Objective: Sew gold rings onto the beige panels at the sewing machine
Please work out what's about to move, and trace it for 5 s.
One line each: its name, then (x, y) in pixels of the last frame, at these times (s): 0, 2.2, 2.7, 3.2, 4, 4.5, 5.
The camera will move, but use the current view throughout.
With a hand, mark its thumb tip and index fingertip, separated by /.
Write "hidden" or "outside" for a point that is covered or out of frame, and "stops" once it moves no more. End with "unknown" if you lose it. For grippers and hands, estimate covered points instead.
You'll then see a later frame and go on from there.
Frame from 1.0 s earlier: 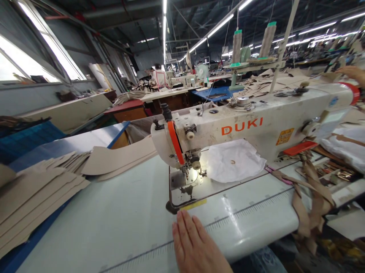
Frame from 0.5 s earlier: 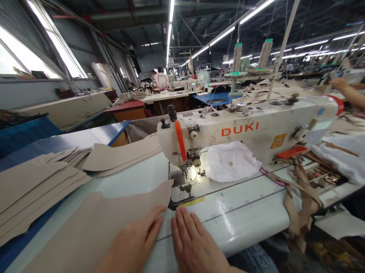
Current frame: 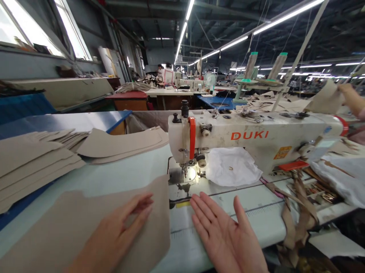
beige fabric panel: (94, 226) (121, 231) (121, 231) (102, 229) (113, 217) stops
small gold ring: (231, 168) (231, 168) (231, 168) (231, 168) (228, 167) (220, 170) (206, 176)
small beige fabric strip: hidden hidden hidden outside (166, 180) (169, 180) (168, 188)

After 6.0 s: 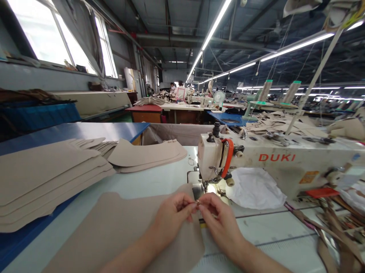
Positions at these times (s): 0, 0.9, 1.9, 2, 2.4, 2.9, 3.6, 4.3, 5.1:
beige fabric panel: (131, 231) (131, 231) (131, 231) (131, 231) (131, 231) (131, 231) (135, 228) (139, 235) (139, 234)
small gold ring: (198, 203) (199, 205) (201, 203) (201, 204) (202, 203) (202, 205) (209, 209) hidden hidden
small beige fabric strip: (194, 205) (196, 212) (198, 207) (198, 208) (198, 207) (198, 206) (203, 209) hidden hidden
left hand: (197, 207)/(194, 211) (198, 211)/(195, 212) (199, 210)/(194, 207) (198, 210)/(194, 206) (196, 209)/(194, 209) (199, 208)/(202, 211) (190, 212)/(193, 194) (200, 206)/(202, 211) (201, 204)/(202, 210)
right hand: (201, 206)/(199, 208) (198, 210)/(202, 208) (203, 207)/(204, 212) (202, 209)/(203, 213) (201, 211)/(201, 209) (203, 209)/(202, 213) (208, 213)/(208, 214) (202, 206)/(206, 208) (220, 241)/(214, 237)

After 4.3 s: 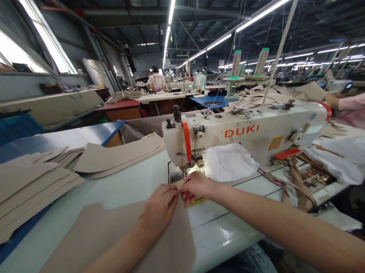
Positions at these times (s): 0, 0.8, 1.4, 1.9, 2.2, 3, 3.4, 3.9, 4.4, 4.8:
beige fabric panel: (124, 234) (129, 228) (132, 220) (135, 216) (136, 213) (135, 213) (130, 216) (127, 220) (139, 206) (143, 200)
left hand: (177, 193)/(181, 198) (177, 192)/(180, 196) (179, 190)/(181, 194) (180, 189)/(183, 193) (180, 188)/(183, 191) (181, 189)/(184, 191) (180, 191)/(184, 193) (179, 191)/(183, 193) (183, 181)/(189, 182) (185, 176)/(188, 178)
right hand: (180, 193)/(182, 194) (197, 219)/(192, 217) (184, 223)/(186, 221) (185, 223)/(185, 221) (185, 223)/(185, 221) (184, 220)/(185, 216) (183, 209)/(181, 203) (182, 209)/(182, 205) (189, 197)/(189, 193) (190, 191)/(189, 188)

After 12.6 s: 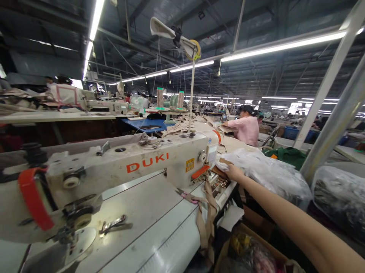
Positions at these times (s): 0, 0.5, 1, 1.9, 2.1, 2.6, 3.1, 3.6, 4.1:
folded white cloth: hidden (228, 182) hidden outside outside outside outside outside outside

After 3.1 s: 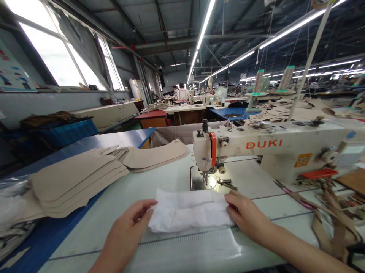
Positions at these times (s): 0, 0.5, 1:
left hand: (153, 211)/(157, 209) (154, 221)/(161, 212) (155, 223)/(164, 214)
right hand: (232, 208)/(228, 214) (227, 210)/(211, 192) (216, 214)/(207, 209)

